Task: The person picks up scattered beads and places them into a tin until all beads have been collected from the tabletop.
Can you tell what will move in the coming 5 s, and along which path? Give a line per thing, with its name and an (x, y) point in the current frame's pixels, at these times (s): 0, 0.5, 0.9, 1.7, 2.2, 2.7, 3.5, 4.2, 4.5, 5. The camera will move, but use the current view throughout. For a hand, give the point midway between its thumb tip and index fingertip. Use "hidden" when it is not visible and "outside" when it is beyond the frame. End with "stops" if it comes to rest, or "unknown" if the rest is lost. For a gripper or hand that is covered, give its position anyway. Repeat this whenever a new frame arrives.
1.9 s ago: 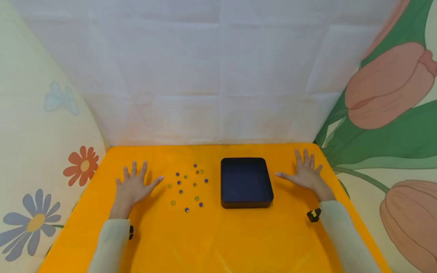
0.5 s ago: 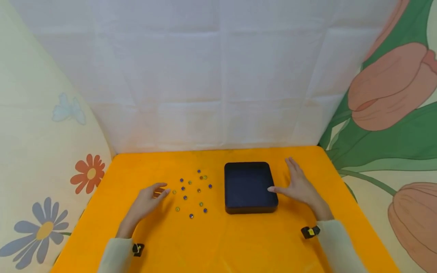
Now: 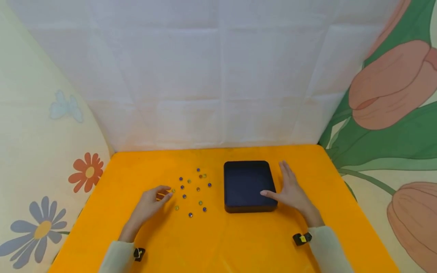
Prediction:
left hand: (164, 192) (168, 197) (168, 202) (169, 204) (169, 209) stops
right hand: (264, 176) (257, 183) (253, 186) unknown

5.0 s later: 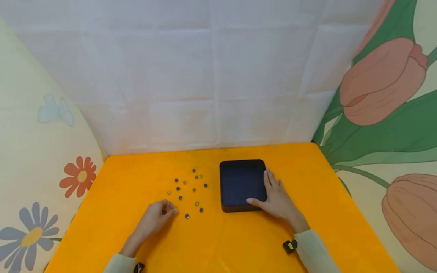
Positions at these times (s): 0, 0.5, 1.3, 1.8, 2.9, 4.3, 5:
green glass bead: (176, 209) (179, 203) (188, 192) (194, 188) (207, 178) (225, 169) (233, 165)
left hand: (168, 211) (172, 204) (181, 194) (188, 189) (201, 179) (219, 171) (227, 167)

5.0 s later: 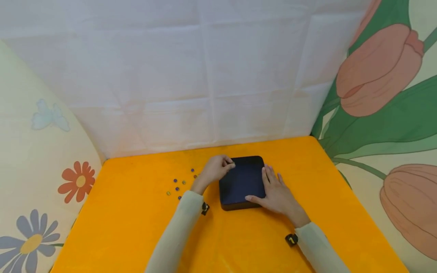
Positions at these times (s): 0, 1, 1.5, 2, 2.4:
green glass bead: (233, 163) (247, 161) (251, 160) (256, 162) (257, 164)
left hand: (227, 165) (241, 163) (245, 162) (250, 164) (251, 166)

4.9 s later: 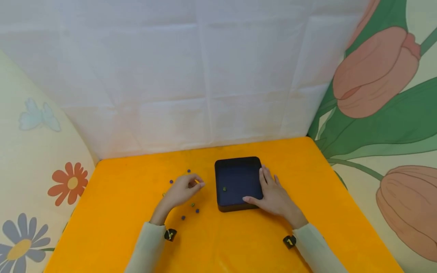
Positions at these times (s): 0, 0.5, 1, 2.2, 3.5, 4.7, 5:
left hand: (197, 185) (183, 201) (178, 213) (178, 220) (176, 220) (179, 217) (182, 213)

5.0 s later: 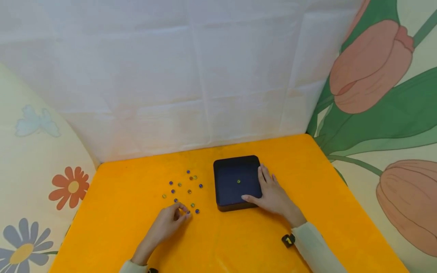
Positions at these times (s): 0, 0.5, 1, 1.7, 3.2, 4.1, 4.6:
blue glass bead: (188, 213) (196, 205) (203, 196) (214, 184) (236, 163) (245, 159) (245, 161)
left hand: (182, 214) (189, 206) (196, 199) (208, 185) (229, 165) (239, 161) (239, 162)

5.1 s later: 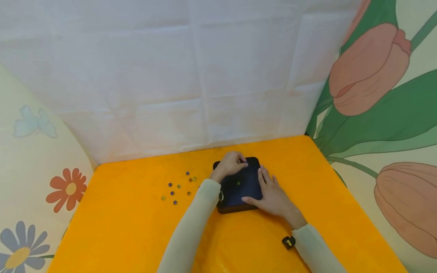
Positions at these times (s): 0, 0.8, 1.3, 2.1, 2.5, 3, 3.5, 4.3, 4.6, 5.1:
blue glass bead: (246, 162) (225, 180) stops
left hand: (240, 164) (238, 161) (226, 165) (190, 171) (173, 179) (160, 189) (157, 193) stops

